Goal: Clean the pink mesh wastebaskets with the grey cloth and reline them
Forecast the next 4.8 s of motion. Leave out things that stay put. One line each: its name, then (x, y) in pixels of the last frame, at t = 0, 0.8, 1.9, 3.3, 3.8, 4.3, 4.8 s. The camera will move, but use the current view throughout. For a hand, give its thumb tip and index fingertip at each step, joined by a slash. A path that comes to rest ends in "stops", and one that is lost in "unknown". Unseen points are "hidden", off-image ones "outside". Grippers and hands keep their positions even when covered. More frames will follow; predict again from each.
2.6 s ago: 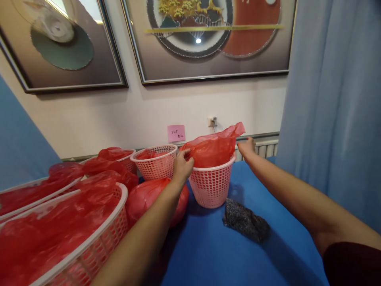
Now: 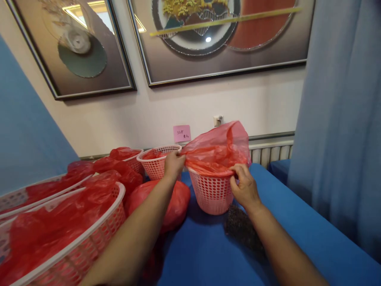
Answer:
red plastic bin liner: (216, 153) (218, 162) (220, 163) (223, 159) (226, 159) (222, 158) (221, 159)
small pink mesh wastebasket: (213, 190) (221, 195) (220, 192) (223, 189) (224, 187) (222, 188) (220, 188)
left hand: (189, 159)/(187, 160) (180, 172)/(182, 173) (195, 176)/(184, 166) (191, 163)/(189, 159) (196, 167)/(196, 158) (190, 163)/(188, 164) (190, 169)/(190, 172)
right hand: (234, 176)/(228, 171) (250, 172)/(244, 170) (242, 175)/(233, 171) (246, 171)/(237, 168) (230, 177)/(223, 165) (226, 179)/(218, 172) (225, 180)/(220, 169)

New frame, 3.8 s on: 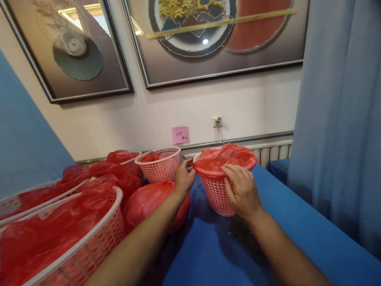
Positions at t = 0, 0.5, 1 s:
left hand: (195, 169)/(195, 159) (188, 165)/(187, 166) (189, 171)/(189, 174)
right hand: (230, 179)/(222, 167) (225, 181)/(217, 174) (224, 182)/(219, 171)

